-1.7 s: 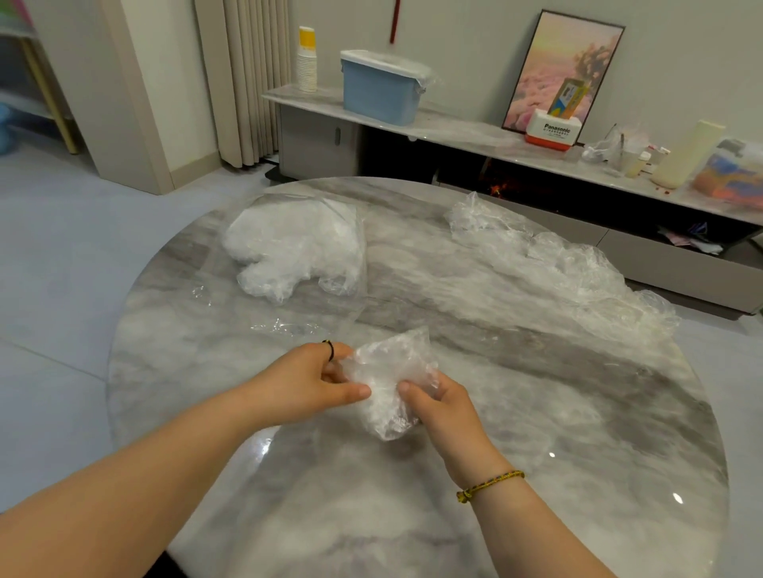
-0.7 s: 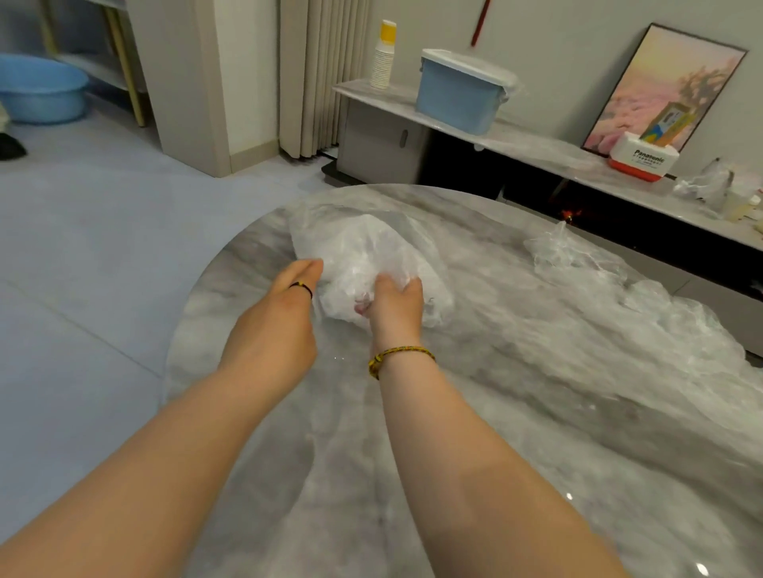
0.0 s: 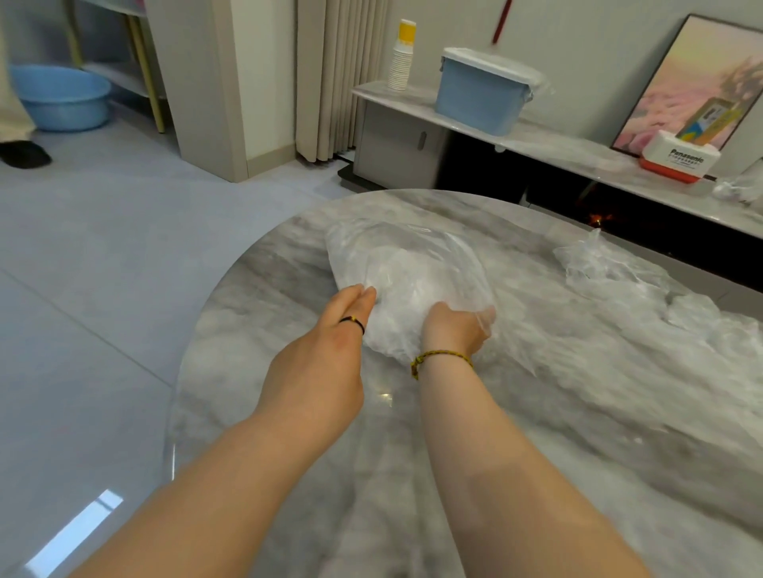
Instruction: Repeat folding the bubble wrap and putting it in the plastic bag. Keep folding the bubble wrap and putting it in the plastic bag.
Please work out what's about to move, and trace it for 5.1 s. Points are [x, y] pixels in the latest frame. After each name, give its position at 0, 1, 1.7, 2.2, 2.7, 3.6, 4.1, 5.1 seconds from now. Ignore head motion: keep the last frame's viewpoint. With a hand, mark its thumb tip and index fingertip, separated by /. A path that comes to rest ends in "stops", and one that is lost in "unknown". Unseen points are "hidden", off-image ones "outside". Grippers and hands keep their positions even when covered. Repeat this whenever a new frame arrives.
clear plastic wrap piece: [608, 272] [608, 272] [608, 272] [608, 272] [608, 272] [590, 307] [567, 351] [567, 351]
clear plastic wrap piece: [715, 328] [715, 328] [715, 328] [715, 328] [715, 328] [715, 328] [715, 328] [716, 386]
left hand: [337, 350]/[362, 268] [354, 364]/[381, 287] [371, 364]/[392, 308] [582, 530]/[577, 544] [597, 380]/[586, 342] [591, 365]/[569, 332] [688, 450]/[600, 382] [660, 455]/[613, 367]
right hand: [449, 311]/[489, 307] [457, 314]/[468, 302] [465, 327]/[472, 331] [683, 457]/[673, 438] [748, 399]/outside [595, 337]/[580, 334] [734, 397]/[729, 366] [721, 437]/[710, 425]

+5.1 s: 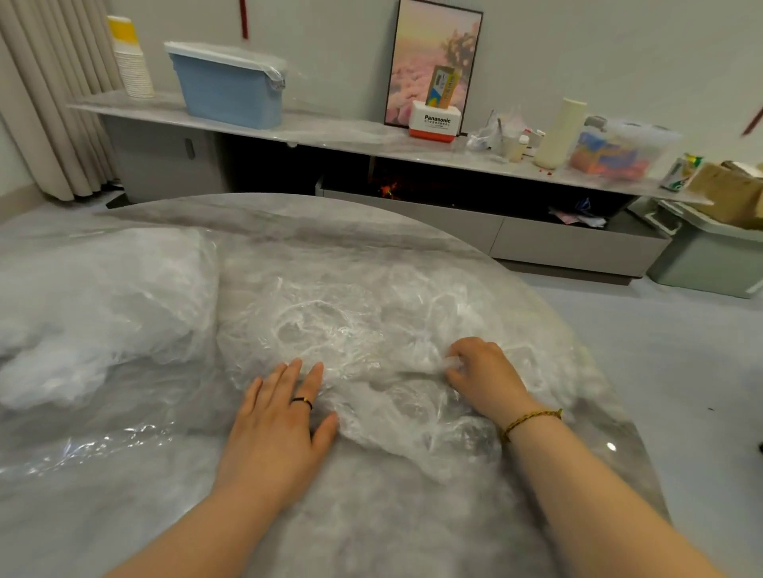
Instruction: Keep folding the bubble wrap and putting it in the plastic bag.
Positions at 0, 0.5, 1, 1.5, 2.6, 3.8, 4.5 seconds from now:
clear plastic wrap piece: [536, 364] [550, 420] [557, 455] outside outside outside outside
clear plastic wrap piece: [435, 316] [443, 357] stops
left hand: [330, 423]/[320, 336] [272, 419]/[283, 361] outside/[211, 499] outside outside outside outside
right hand: [448, 362]/[445, 353] [487, 465]/[521, 409] [607, 464]/[567, 449] outside outside outside outside

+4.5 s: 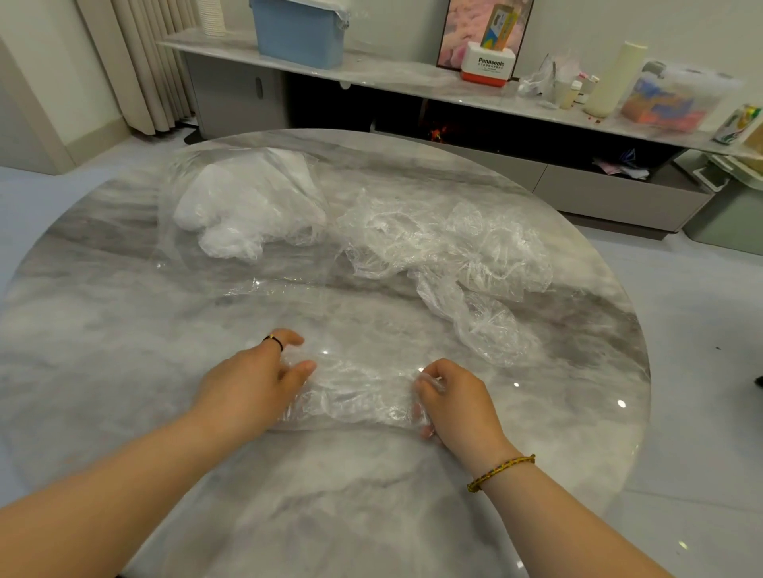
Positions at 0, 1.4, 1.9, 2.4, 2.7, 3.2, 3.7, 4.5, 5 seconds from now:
clear plastic wrap piece: [355, 393] [380, 397] [390, 399] [390, 406] [367, 402] [351, 396] [388, 344] [371, 379] [388, 387]
left hand: [310, 356]/[304, 337] [365, 443]/[377, 351] [388, 402]/[362, 377] [375, 386]/[369, 348] [378, 401]/[368, 339] [369, 373]/[363, 366] [378, 354]/[369, 312] [353, 416]/[348, 409] [382, 386]/[378, 366]
right hand: [417, 375]/[416, 387] [397, 377]/[399, 332] [408, 368]/[431, 325] [432, 389]/[439, 394] [398, 375]/[414, 375] [390, 378]/[399, 398] [384, 367]/[415, 380] [378, 388]/[413, 415] [384, 388]/[411, 413]

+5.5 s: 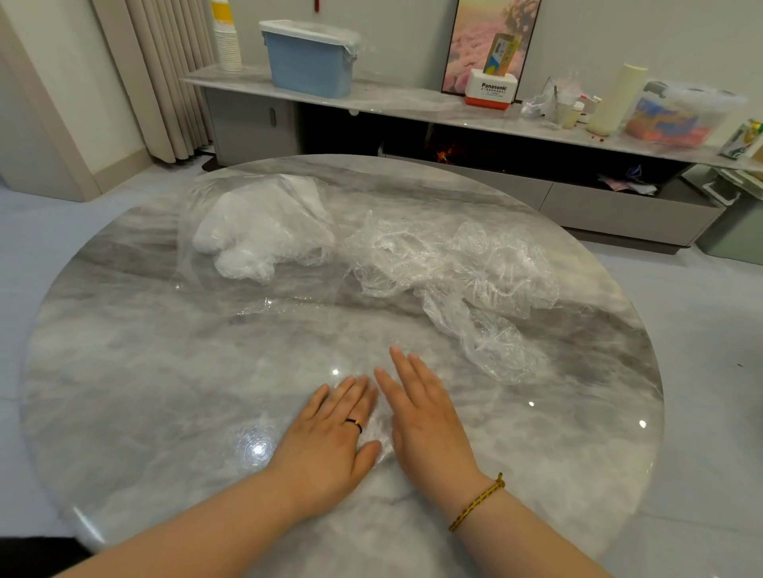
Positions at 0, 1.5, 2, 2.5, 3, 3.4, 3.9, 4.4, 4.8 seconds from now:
clear plastic wrap piece: [381, 423] [329, 362] [233, 257] [226, 239] [215, 251] stops
clear plastic wrap piece: [488, 337] [488, 337] [488, 337] [488, 337] [488, 337] [488, 337] [471, 326] [377, 344] [369, 366]
left hand: [372, 437]/[357, 426] [255, 306]/[257, 305] [170, 302]/[181, 275] [175, 304]/[173, 248] [180, 282]/[176, 243] [255, 304]/[272, 280] [325, 387]/[331, 339] [368, 368]/[352, 357] [339, 340]/[341, 343]
right hand: [386, 419]/[376, 371] [335, 362]/[334, 366] [246, 269]/[237, 257] [215, 246]/[239, 236] [228, 236]/[243, 229] [347, 302]/[339, 297] [484, 365]/[487, 329] [441, 377]/[435, 374] [401, 391]/[391, 381]

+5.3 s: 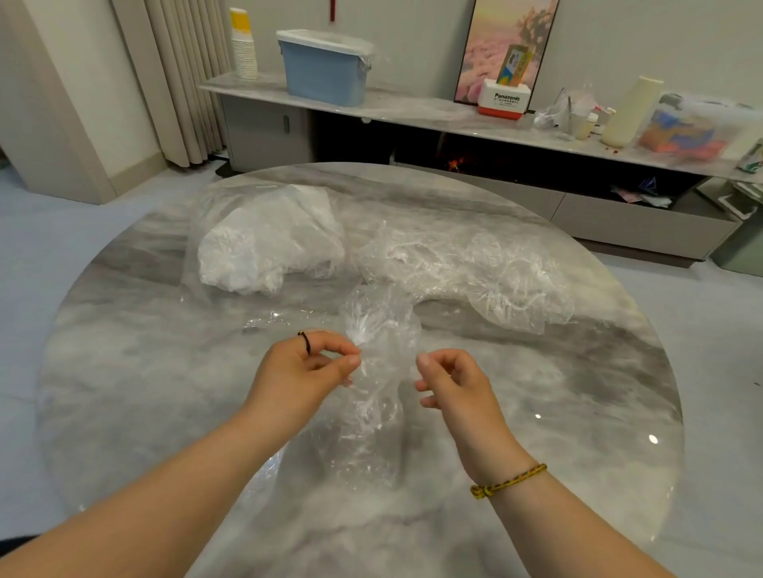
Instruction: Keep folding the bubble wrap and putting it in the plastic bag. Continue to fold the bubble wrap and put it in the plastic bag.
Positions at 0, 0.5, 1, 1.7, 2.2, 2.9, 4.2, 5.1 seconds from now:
clear plastic wrap piece: [372, 387] [382, 415] [390, 404] [348, 419] [369, 425] [367, 399] [374, 387] [396, 418]
left hand: [359, 355]/[365, 352] [387, 381]/[402, 378] [384, 406]/[379, 391] [322, 365]/[315, 308] [356, 562]/[380, 436] [322, 402]/[330, 402] [318, 385]/[345, 381] [375, 390]/[356, 401]
right hand: [412, 353]/[418, 359] [416, 379]/[418, 377] [420, 378]/[414, 367] [427, 491]/[388, 437] [434, 429]/[424, 424] [422, 405]/[428, 424] [426, 398]/[419, 410] [441, 391]/[424, 364]

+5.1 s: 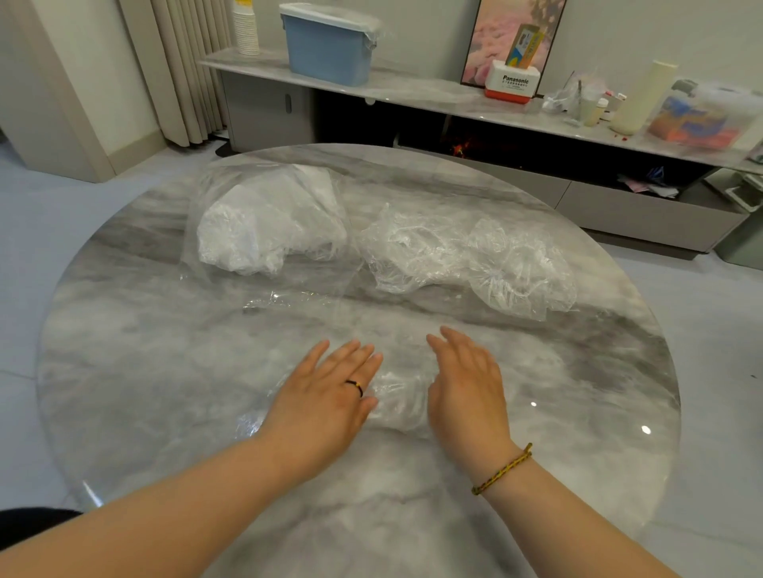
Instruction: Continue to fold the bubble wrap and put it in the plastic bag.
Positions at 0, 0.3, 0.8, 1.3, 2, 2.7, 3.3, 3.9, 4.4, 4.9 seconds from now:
clear plastic wrap piece: [396, 400] [374, 406] [375, 402] [386, 411] [369, 376] [381, 349] [386, 388] [381, 396] [378, 403] [378, 391]
left hand: [376, 371]/[356, 382] [375, 401]/[367, 348] [364, 404]/[371, 342] [372, 418]/[370, 359] [388, 374]/[386, 372] [367, 382]/[367, 378] [365, 361]/[352, 374] [409, 467]/[390, 358] [396, 469]/[392, 366] [360, 426]/[379, 404]
right hand: [441, 374]/[425, 348] [378, 408]/[381, 388] [384, 404]/[381, 347] [436, 381]/[437, 390] [388, 368]/[381, 379] [394, 387]/[374, 362] [400, 387]/[421, 406] [394, 394]/[405, 351] [400, 405]/[386, 344] [403, 428]/[390, 404]

